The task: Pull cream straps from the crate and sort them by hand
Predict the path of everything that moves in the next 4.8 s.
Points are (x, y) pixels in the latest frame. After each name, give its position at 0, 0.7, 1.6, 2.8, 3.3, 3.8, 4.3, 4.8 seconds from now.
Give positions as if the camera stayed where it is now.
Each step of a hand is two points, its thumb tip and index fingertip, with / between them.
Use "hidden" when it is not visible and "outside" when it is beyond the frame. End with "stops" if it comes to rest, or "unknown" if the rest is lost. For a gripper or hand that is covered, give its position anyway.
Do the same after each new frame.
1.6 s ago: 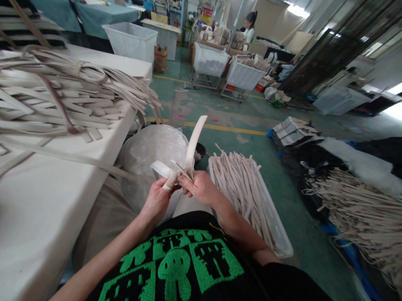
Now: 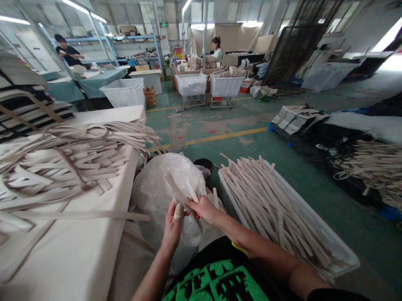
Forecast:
cream strap with a stiff curved end: (215, 199) (195, 173) (289, 148) (324, 210) (313, 213) (302, 216) (214, 200) (189, 182)
cream fabric strap: (180, 199) (189, 211) (254, 153) hidden hidden hidden hidden hidden
cream fabric strap: (75, 215) (75, 215) (75, 215) (75, 215) (75, 215) (75, 215) (98, 213) (120, 208)
left hand: (181, 204)/(184, 202) (191, 218)/(191, 217) (191, 218)/(191, 213) (193, 231)/(193, 225) (193, 233)/(192, 227) (157, 210)/(158, 209) (158, 212)/(157, 212) (182, 207)/(187, 214)
right hand: (182, 202)/(185, 209) (187, 194)/(191, 200) (269, 155)/(265, 151) (301, 192)/(299, 192) unknown

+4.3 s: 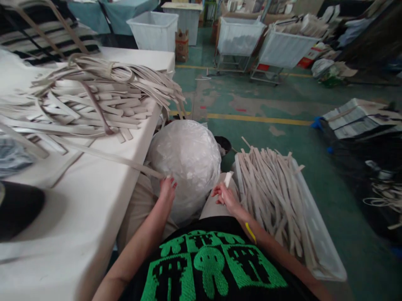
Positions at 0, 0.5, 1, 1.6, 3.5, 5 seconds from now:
cream strap with a stiff curved end: (227, 181) (206, 157) (201, 161) (242, 186) (221, 169) (200, 126)
cream fabric strap: (116, 159) (140, 163) (159, 174) (221, 198) (216, 182) (186, 136)
left hand: (169, 174)/(167, 174) (193, 178)/(196, 185) (200, 210)/(205, 208) (201, 186)/(209, 202) (178, 171)/(177, 174) (196, 188)/(196, 190)
right hand: (217, 180)/(212, 189) (195, 171)/(190, 172) (193, 190)/(194, 197) (234, 210)/(232, 218) (212, 183)/(210, 191) (188, 141)/(186, 143)

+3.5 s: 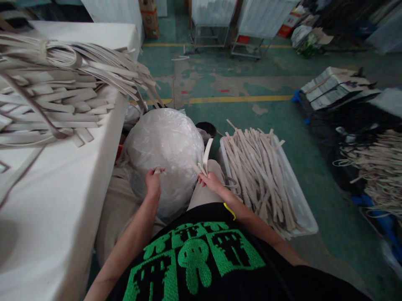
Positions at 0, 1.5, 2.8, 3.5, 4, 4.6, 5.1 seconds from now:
cream strap with a stiff curved end: (206, 157) (174, 114) (196, 169) (198, 160) (200, 152) (217, 143) (227, 150)
cream fabric strap: (201, 171) (160, 127) (183, 188) (174, 180) (153, 174) (155, 174) (138, 171)
left hand: (161, 166)/(160, 169) (179, 182)/(180, 183) (164, 171)/(168, 172) (166, 171)/(167, 172) (165, 177)/(173, 173) (159, 184)/(173, 169) (158, 198)/(174, 177)
right hand: (198, 173)/(197, 181) (163, 133)/(162, 136) (195, 192)/(197, 203) (193, 187)/(200, 202) (185, 185)/(198, 197) (188, 187)/(199, 196) (191, 196)/(204, 205)

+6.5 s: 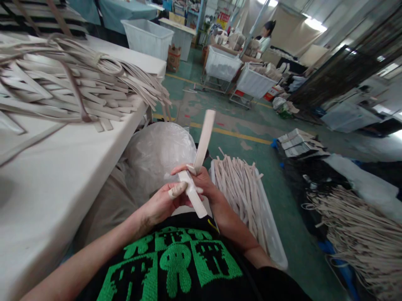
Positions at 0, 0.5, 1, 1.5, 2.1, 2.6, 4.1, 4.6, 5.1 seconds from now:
cream strap with a stiff curved end: (203, 146) (286, 165) (192, 164) (189, 157) (212, 152) (274, 161) hidden (277, 193) (243, 175)
cream fabric strap: (190, 187) (198, 200) (171, 176) (163, 182) (188, 172) (230, 182) hidden hidden hidden
left hand: (184, 181)/(198, 193) (147, 166)/(152, 161) (164, 165)/(171, 166) (164, 163)/(165, 170) (179, 183)/(179, 188) (179, 183)/(178, 177) (170, 203)/(168, 204) (157, 176)/(155, 181) (153, 172)/(152, 174)
right hand: (181, 172)/(175, 173) (254, 196)/(252, 208) (177, 179)/(177, 189) (175, 172)/(172, 176) (190, 165)/(192, 175) (248, 170)/(245, 175) unknown

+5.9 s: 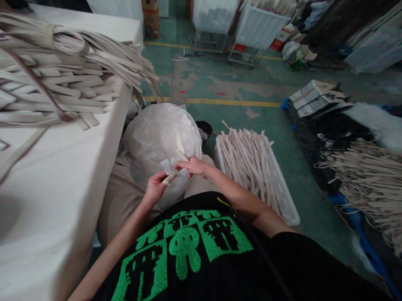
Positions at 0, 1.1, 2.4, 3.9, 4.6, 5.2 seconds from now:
cream strap with a stiff curved end: (181, 147) (162, 102) (177, 168) (178, 157) (184, 145) (198, 144)
cream fabric strap: (170, 171) (181, 134) (185, 186) (165, 163) (161, 150) (165, 148)
left hand: (175, 177)/(174, 178) (174, 168)/(176, 168) (157, 159)/(159, 163) (170, 162)/(173, 166) (177, 159)/(183, 162) (185, 156)/(193, 155)
right hand: (175, 164)/(175, 169) (172, 134)/(175, 137) (175, 184)/(184, 196) (181, 172)/(186, 176) (187, 167)/(190, 168) (195, 164)/(199, 165)

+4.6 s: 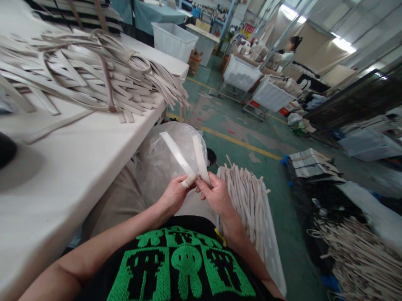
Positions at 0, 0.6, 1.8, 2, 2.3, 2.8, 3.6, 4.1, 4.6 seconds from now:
cream strap with a stiff curved end: (201, 163) (214, 166) (211, 158) (231, 153) (216, 157) (243, 184) (200, 166) (209, 165) (257, 173)
cream fabric strap: (181, 161) (187, 160) (191, 166) (194, 167) (206, 193) (193, 195) (188, 168) (203, 181) (218, 195)
left hand: (194, 172)/(195, 178) (204, 172)/(207, 174) (211, 178)/(212, 183) (204, 175)/(204, 176) (210, 190)/(209, 196) (165, 163)/(170, 159) (193, 173)/(191, 173) unknown
right hand: (198, 183)/(199, 185) (207, 183)/(208, 185) (207, 181)/(208, 188) (222, 169)/(214, 173) (200, 177)/(193, 175) (235, 210)/(228, 216) (185, 171)/(184, 178) (195, 176)/(198, 179) (244, 174)/(239, 179)

